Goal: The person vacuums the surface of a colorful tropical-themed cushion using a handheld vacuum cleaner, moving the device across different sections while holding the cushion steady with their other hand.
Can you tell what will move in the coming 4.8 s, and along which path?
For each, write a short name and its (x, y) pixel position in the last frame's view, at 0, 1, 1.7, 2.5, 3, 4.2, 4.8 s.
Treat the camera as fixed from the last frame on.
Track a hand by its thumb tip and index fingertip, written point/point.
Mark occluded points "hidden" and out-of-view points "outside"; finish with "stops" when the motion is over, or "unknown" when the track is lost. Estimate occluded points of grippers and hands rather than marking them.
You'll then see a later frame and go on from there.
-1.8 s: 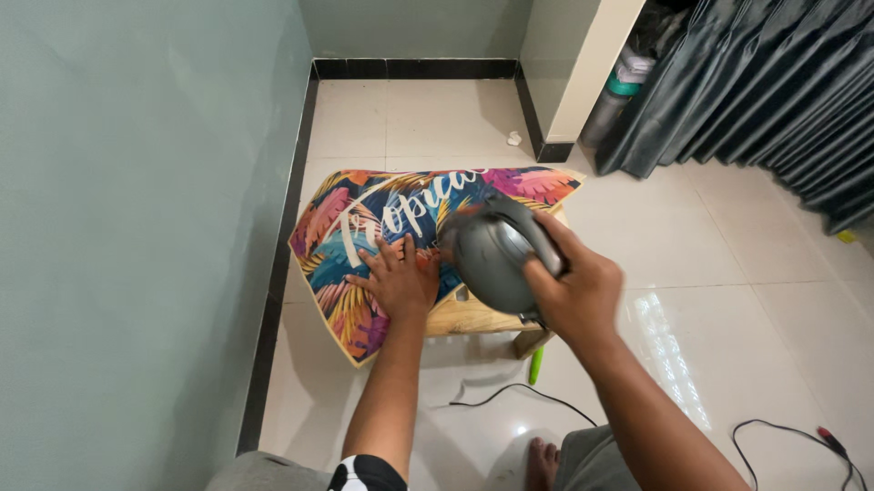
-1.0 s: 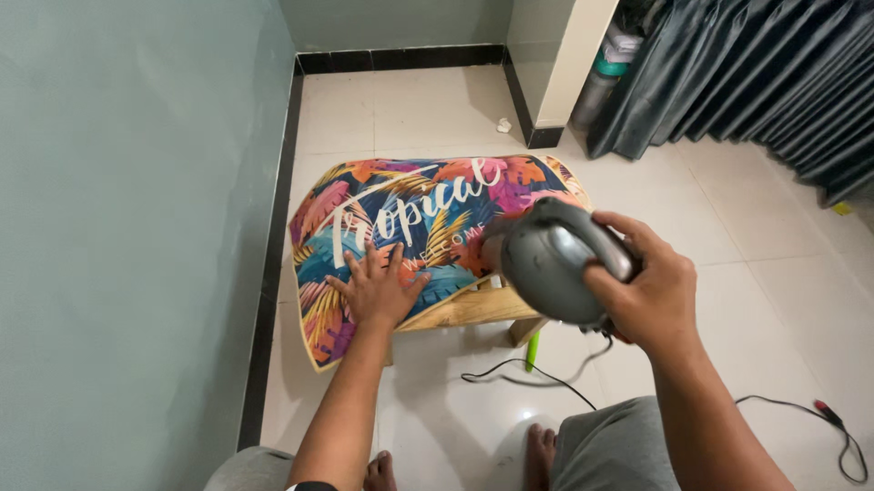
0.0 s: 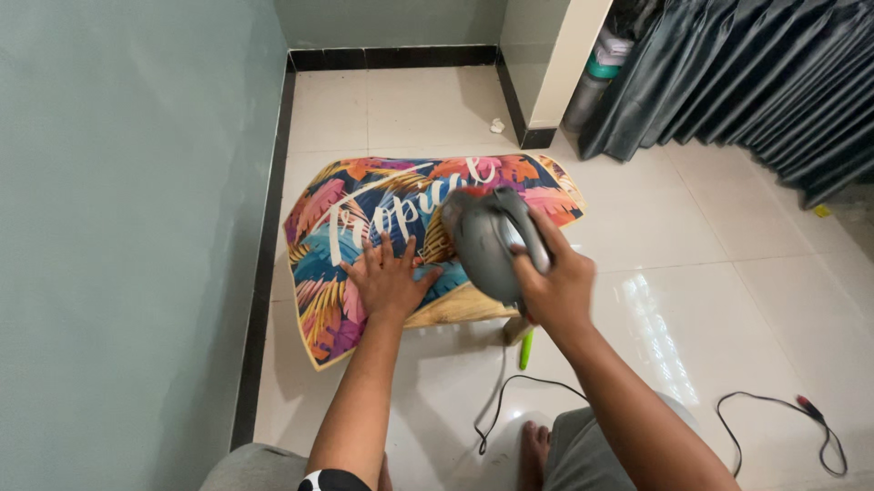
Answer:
gray handheld vacuum cleaner: (492, 243) (511, 236) (521, 215) (554, 215) (615, 292) (615, 285) (567, 211)
colorful tropical-print cushion mat: (414, 229) (428, 235) (426, 228) (430, 230) (419, 231) (433, 231) (439, 232)
left hand: (441, 271)/(411, 238) (454, 265)/(427, 233) (451, 272)/(425, 236) (455, 274)/(426, 234) (489, 264)/(463, 228) (470, 289)/(447, 245) (467, 292)/(443, 249)
right hand: (521, 251)/(533, 210) (537, 266)/(545, 221) (548, 225)/(564, 185) (577, 227)/(593, 185) (664, 304)/(676, 253) (653, 304)/(667, 258) (590, 218)/(604, 177)

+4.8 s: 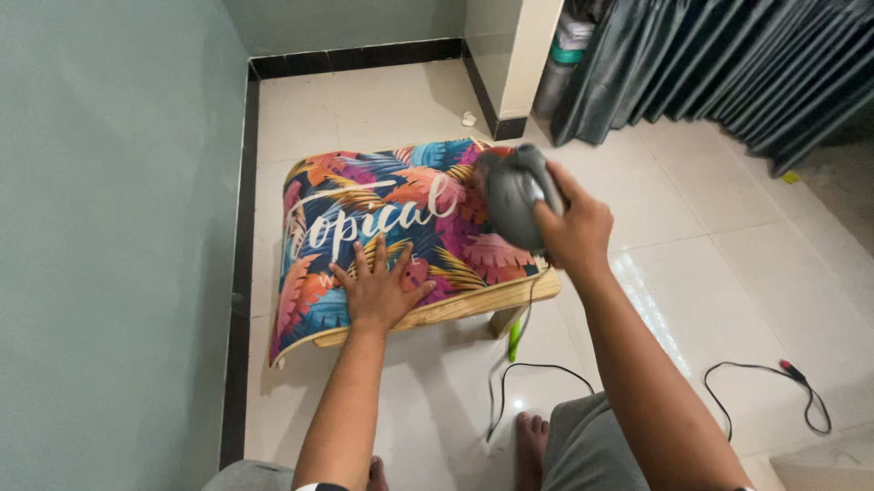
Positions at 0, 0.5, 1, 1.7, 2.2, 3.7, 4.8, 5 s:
gray handheld vacuum cleaner: (519, 196) (561, 255) (509, 172) (498, 155) (541, 243) (447, 177) (461, 225) (475, 236)
colorful tropical-print cushion mat: (400, 229) (391, 233) (392, 233) (392, 237) (384, 237) (383, 238) (376, 234) (375, 236)
left hand: (433, 286)/(406, 245) (434, 293)/(412, 250) (430, 295)/(412, 254) (430, 303)/(417, 259) (433, 301)/(419, 257) (437, 295)/(415, 253) stops
right hand: (541, 202)/(551, 160) (589, 248)/(597, 196) (530, 172)/(539, 126) (520, 150)/(534, 111) (571, 236)/(571, 183) (467, 177)/(471, 133) (486, 240)/(486, 172) (505, 227)/(506, 182)

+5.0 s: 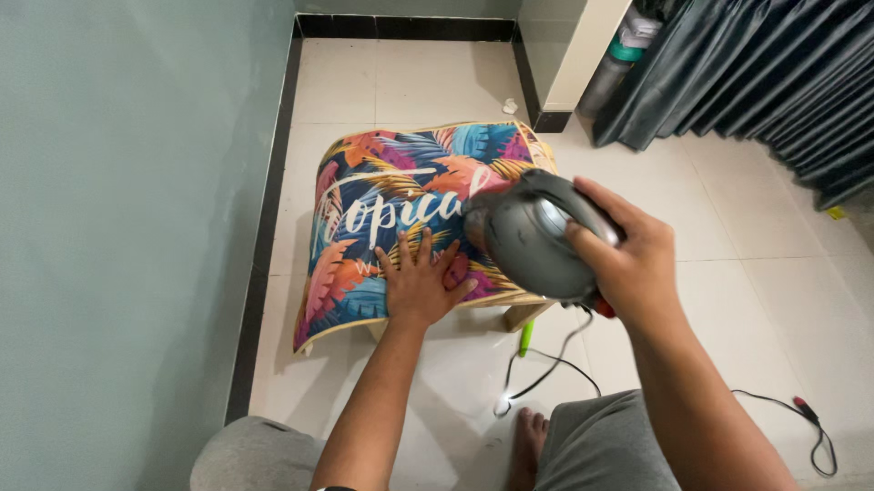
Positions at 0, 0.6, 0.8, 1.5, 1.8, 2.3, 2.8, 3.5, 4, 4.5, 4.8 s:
gray handheld vacuum cleaner: (539, 236) (509, 190) (546, 237) (473, 174) (518, 237) (456, 167) (500, 225) (542, 248) (433, 171) (552, 261) (478, 219)
left hand: (475, 284)/(454, 240) (478, 281)/(454, 239) (472, 269)/(446, 220) (438, 265)/(411, 227) (448, 267)/(418, 229) (438, 267)/(412, 230) (439, 264)/(409, 224) stops
right hand: (574, 231)/(580, 184) (532, 189)/(540, 144) (587, 229)/(587, 181) (495, 193)/(500, 141) (546, 231)/(538, 175) (482, 175)/(491, 129) (521, 215)/(520, 165) (567, 236)/(563, 178) (464, 184)/(468, 133) (586, 257)/(596, 182) (510, 222)/(511, 173)

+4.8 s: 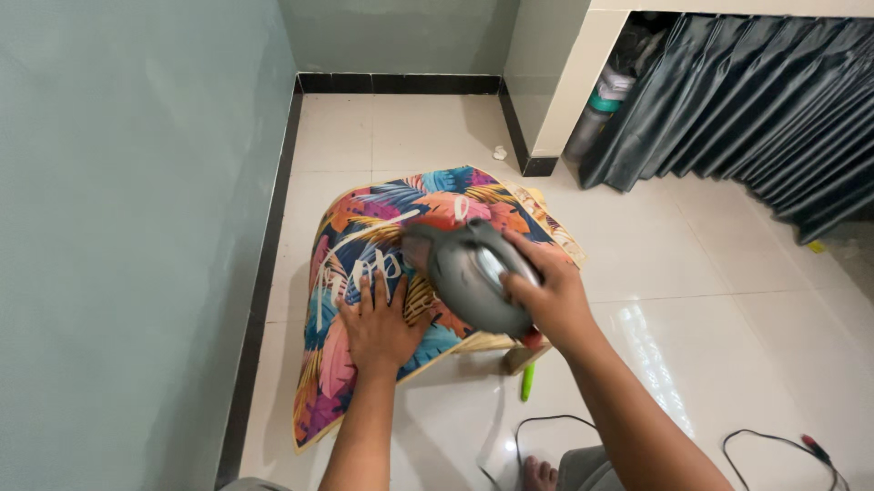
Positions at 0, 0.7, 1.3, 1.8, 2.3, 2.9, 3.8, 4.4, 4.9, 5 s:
gray handheld vacuum cleaner: (474, 274) (528, 286) (575, 325) (524, 277) (556, 286) (555, 271) (551, 286) (596, 296) (603, 287) (627, 306)
colorful tropical-print cushion mat: (412, 270) (412, 270) (414, 271) (417, 274) (416, 273) (418, 264) (412, 265) (417, 261) (423, 261) (428, 262)
left hand: (432, 313)/(401, 276) (432, 313)/(401, 276) (432, 316)/(402, 279) (430, 318)/(400, 280) (430, 317)/(397, 280) (428, 314)/(396, 277) (430, 310)/(397, 272) (428, 318)/(403, 276) (422, 324)/(407, 279) (420, 328)/(409, 280)
right hand: (505, 277)/(504, 230) (565, 288)/(563, 240) (628, 332)/(610, 279) (554, 319)/(563, 220) (599, 285)/(605, 247) (612, 296)/(622, 256) (569, 324)/(586, 286) (627, 323)/(645, 283) (639, 300)/(649, 270) (669, 317)/(674, 291)

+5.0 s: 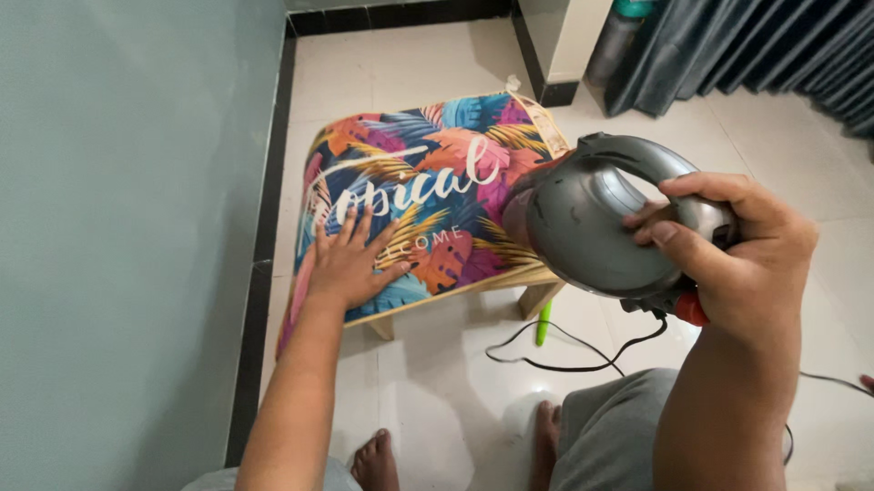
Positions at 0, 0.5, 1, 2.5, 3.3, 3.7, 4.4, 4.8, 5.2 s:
gray handheld vacuum cleaner: (610, 218) (616, 213) (589, 182) (610, 221) (575, 245) (570, 198) (595, 214) (535, 206) (589, 268)
colorful tropical-print cushion mat: (412, 199) (415, 200) (424, 202) (417, 202) (414, 203) (411, 210) (420, 224) (433, 237) (426, 221)
left hand: (408, 269)/(394, 221) (407, 266)/(394, 218) (413, 239)/(388, 221) (444, 254)/(412, 213) (461, 261)/(429, 218) (440, 274)/(423, 227) (473, 277)/(438, 225) (469, 269)/(442, 231) (455, 266)/(428, 218)
right hand: (659, 227)/(665, 196) (664, 218)/(664, 185) (617, 193)/(620, 175) (678, 219)/(667, 190) (608, 249)/(599, 226) (614, 198)/(606, 177) (657, 202)/(646, 183) (554, 209)/(549, 194) (645, 249)/(625, 229)

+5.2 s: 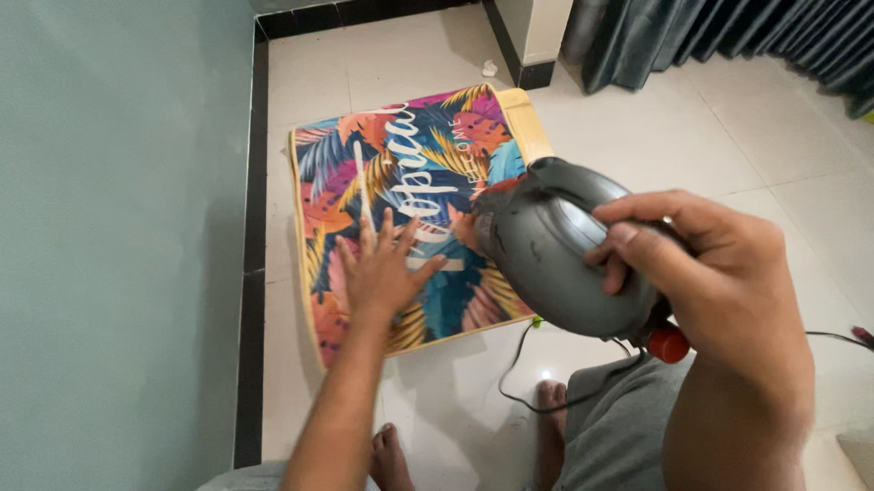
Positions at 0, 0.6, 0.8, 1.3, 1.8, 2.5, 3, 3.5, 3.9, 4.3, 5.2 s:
gray handheld vacuum cleaner: (567, 251) (557, 246) (537, 220) (558, 236) (526, 187) (529, 225) (497, 167) (484, 171) (532, 238) (482, 180) (471, 245)
colorful tropical-print cushion mat: (412, 218) (406, 214) (414, 212) (411, 206) (423, 204) (422, 201) (405, 209) (408, 205) (408, 208) (399, 217) (406, 217)
left hand: (444, 261)/(415, 215) (426, 266)/(399, 218) (466, 255)/(425, 217) (425, 265)/(401, 217) (437, 268)/(421, 213) (437, 262)/(386, 208) (420, 251)/(395, 216) (436, 245)/(406, 213) (408, 246)/(390, 209) (409, 246)/(388, 211) (396, 222)/(383, 200)
right hand: (618, 229)/(598, 212) (597, 230)/(578, 220) (574, 217)/(561, 207) (613, 215)/(592, 204) (581, 166)/(566, 156) (571, 219)/(554, 219) (553, 145)/(538, 142) (545, 152)/(531, 147) (567, 286)/(575, 176) (527, 178)/(533, 127) (508, 253)/(523, 165)

